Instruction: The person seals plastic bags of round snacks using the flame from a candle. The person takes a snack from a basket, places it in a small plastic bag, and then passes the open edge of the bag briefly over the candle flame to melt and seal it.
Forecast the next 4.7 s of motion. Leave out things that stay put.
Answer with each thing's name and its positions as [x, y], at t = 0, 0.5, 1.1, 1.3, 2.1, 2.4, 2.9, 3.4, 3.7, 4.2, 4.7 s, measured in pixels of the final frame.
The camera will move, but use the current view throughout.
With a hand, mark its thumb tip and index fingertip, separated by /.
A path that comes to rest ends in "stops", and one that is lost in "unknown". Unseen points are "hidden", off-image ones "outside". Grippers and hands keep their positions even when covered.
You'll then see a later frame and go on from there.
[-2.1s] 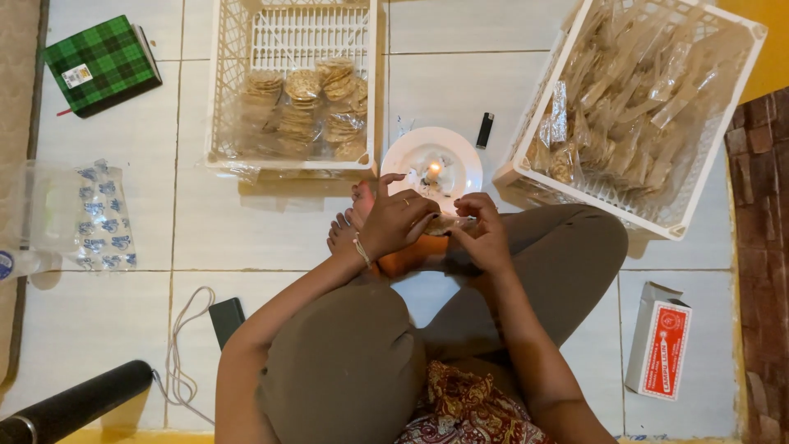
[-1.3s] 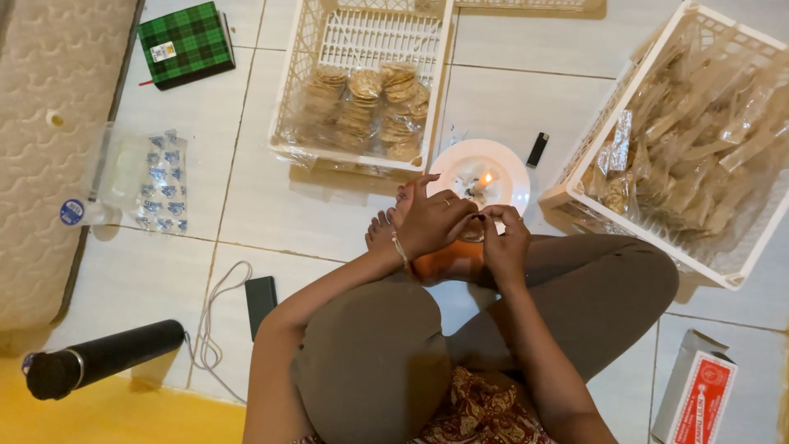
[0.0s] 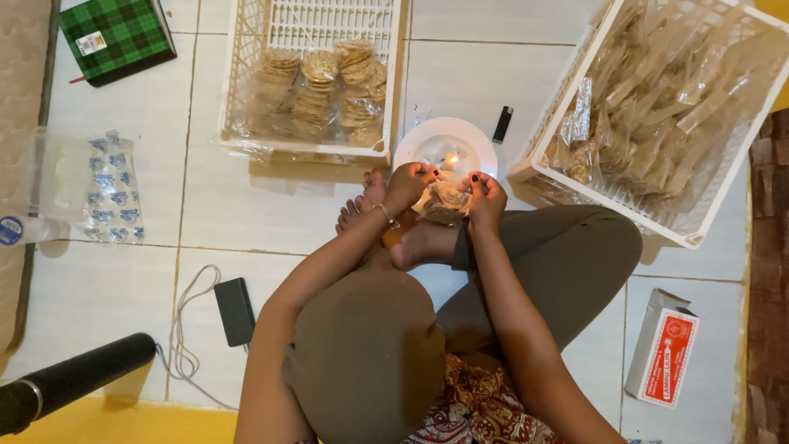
small clear plastic bag of round snacks: [443, 201] [444, 202] [444, 202] [443, 202] [436, 204] [429, 203] [426, 205] [426, 204] [425, 204] [422, 212] [427, 211]
left hand: [436, 176]/[435, 175] [435, 177]/[433, 176] [434, 181]/[433, 177] [432, 180]/[432, 177] [424, 182]/[425, 179] [415, 178]/[418, 173] [413, 187]/[415, 182] [417, 186]/[419, 181] [417, 185]/[419, 179] [419, 194]/[416, 188] [422, 199]/[419, 193]
right hand: [477, 176]/[475, 175] [476, 178]/[474, 176] [476, 180]/[473, 178] [475, 180]/[472, 177] [464, 183]/[461, 179] [458, 183]/[455, 175] [436, 191]/[438, 187] [439, 193]/[439, 186] [442, 194]/[438, 188] [433, 199]/[432, 192] [435, 198]/[432, 193]

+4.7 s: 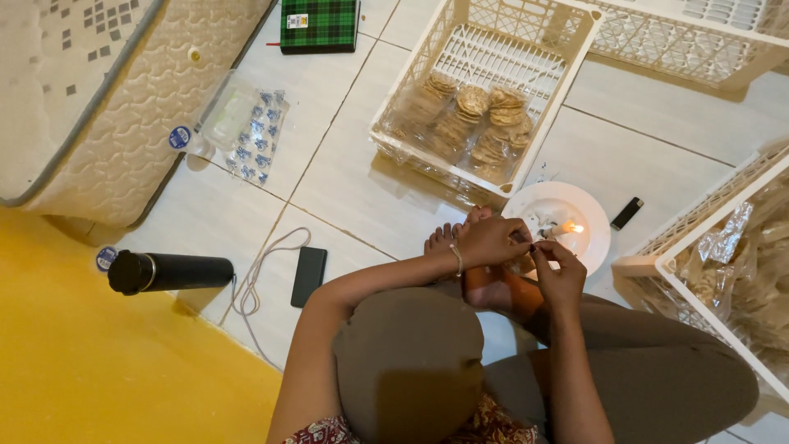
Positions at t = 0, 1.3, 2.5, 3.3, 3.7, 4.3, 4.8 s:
small clear plastic bag of round snacks: [524, 261] [536, 262] [535, 245] stops
left hand: [527, 248]/[525, 241] [533, 236]/[536, 237] [542, 216]/[540, 215] [541, 216]/[538, 216] [539, 217]/[537, 216] [532, 214]/[530, 211] [539, 215]/[538, 212]
right hand: [534, 252]/[533, 247] [561, 257]/[562, 256] [576, 246]/[577, 244] [579, 243]/[581, 241] [580, 241]/[582, 240] [578, 235]/[591, 244] [588, 239]/[598, 252]

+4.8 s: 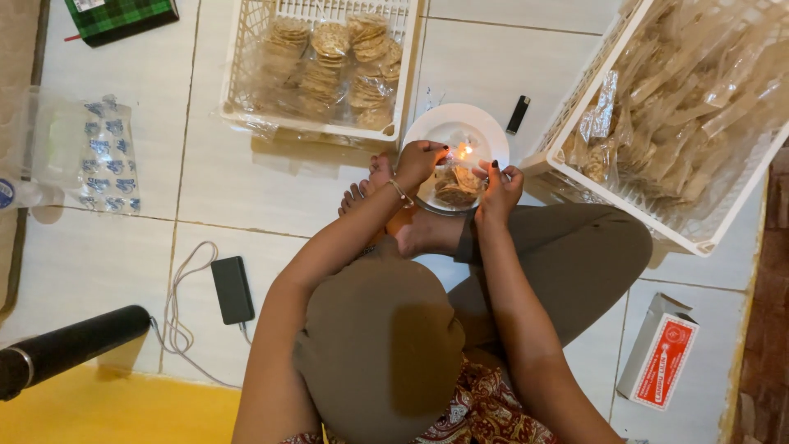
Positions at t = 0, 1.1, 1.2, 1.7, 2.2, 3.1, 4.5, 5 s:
small clear plastic bag of round snacks: [455, 184] [452, 179] [452, 179] [453, 177] [462, 178] [454, 179] [479, 204] [470, 205]
left hand: [447, 151]/[446, 149] [437, 149]/[435, 146] [435, 148]/[433, 145] [434, 147]/[432, 143] [446, 149]/[446, 146] [433, 150]/[431, 148] [462, 190]/[465, 184] [465, 191]/[459, 191]
right hand: [499, 161]/[510, 171] [493, 154]/[503, 165] [492, 153]/[502, 164] [493, 153]/[502, 165] [506, 157]/[514, 167] [493, 154]/[502, 165] [509, 199]/[527, 183] [468, 199]/[471, 193]

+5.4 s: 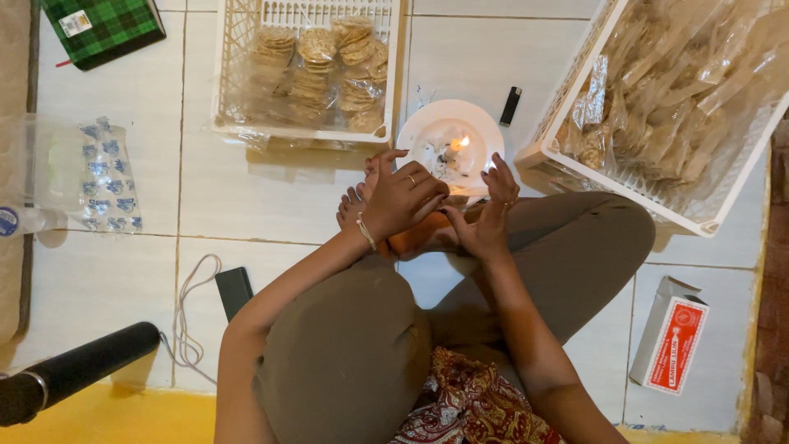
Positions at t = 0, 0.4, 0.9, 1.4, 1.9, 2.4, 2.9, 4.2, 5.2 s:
right hand: [445, 197]/[475, 175] [453, 195]/[458, 196] [450, 197]/[467, 187] [446, 201]/[477, 172] [505, 195]/[508, 201] [495, 198]/[494, 224] [465, 196]/[488, 184] [454, 203]/[478, 181] [468, 193]/[460, 195]

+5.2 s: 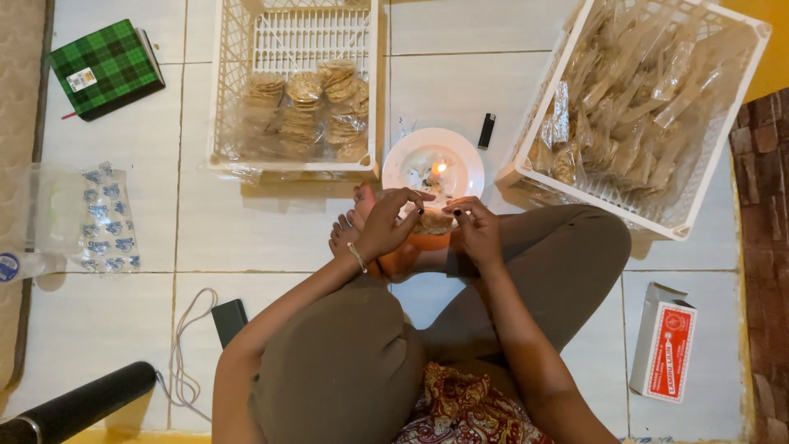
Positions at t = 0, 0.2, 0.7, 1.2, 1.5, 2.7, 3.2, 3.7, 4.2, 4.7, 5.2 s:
left hand: [422, 208]/[422, 206] [408, 200]/[411, 196] [405, 188]/[406, 193] [407, 180]/[407, 184] [409, 176]/[408, 181] [407, 176]/[406, 179] [405, 180]/[405, 182] [421, 188]/[424, 188] [423, 190]/[425, 190] [425, 191]/[429, 190] [427, 175]/[428, 175]
right hand: [453, 210]/[446, 212] [447, 214]/[448, 202] [451, 192]/[446, 199] [453, 178]/[450, 184] [455, 175]/[454, 180] [454, 170]/[450, 175] [457, 179]/[452, 178] [448, 202]/[444, 201] [451, 205]/[449, 201] [451, 205]/[453, 203] [456, 195]/[459, 195]

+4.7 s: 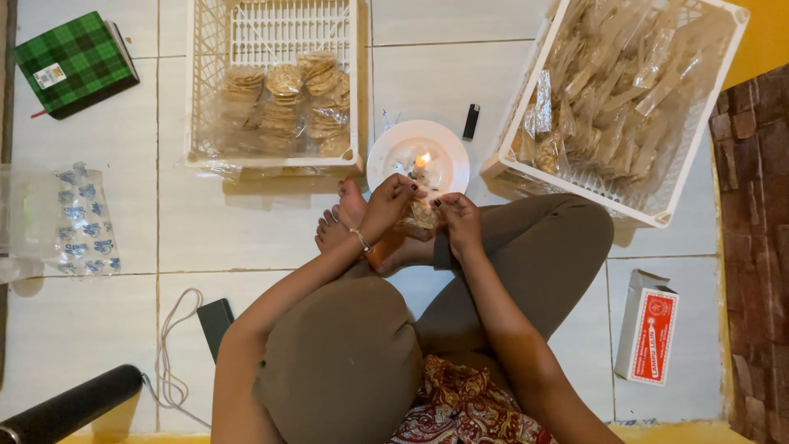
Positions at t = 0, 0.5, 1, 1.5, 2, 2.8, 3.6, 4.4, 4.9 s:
left hand: [412, 188]/[416, 187] [414, 172]/[415, 171] [410, 168]/[408, 165] [411, 171]/[410, 166] [410, 168]/[408, 163] [407, 166]/[406, 161] [408, 165]/[406, 161] [389, 170]/[401, 173] [412, 209]/[413, 176]
right hand: [439, 201]/[441, 199] [444, 190]/[446, 191] [442, 190]/[445, 191] [440, 187]/[444, 188] [442, 183]/[445, 182] [440, 179]/[442, 178] [441, 179]/[442, 179] [437, 185]/[441, 184] [442, 195]/[444, 193]

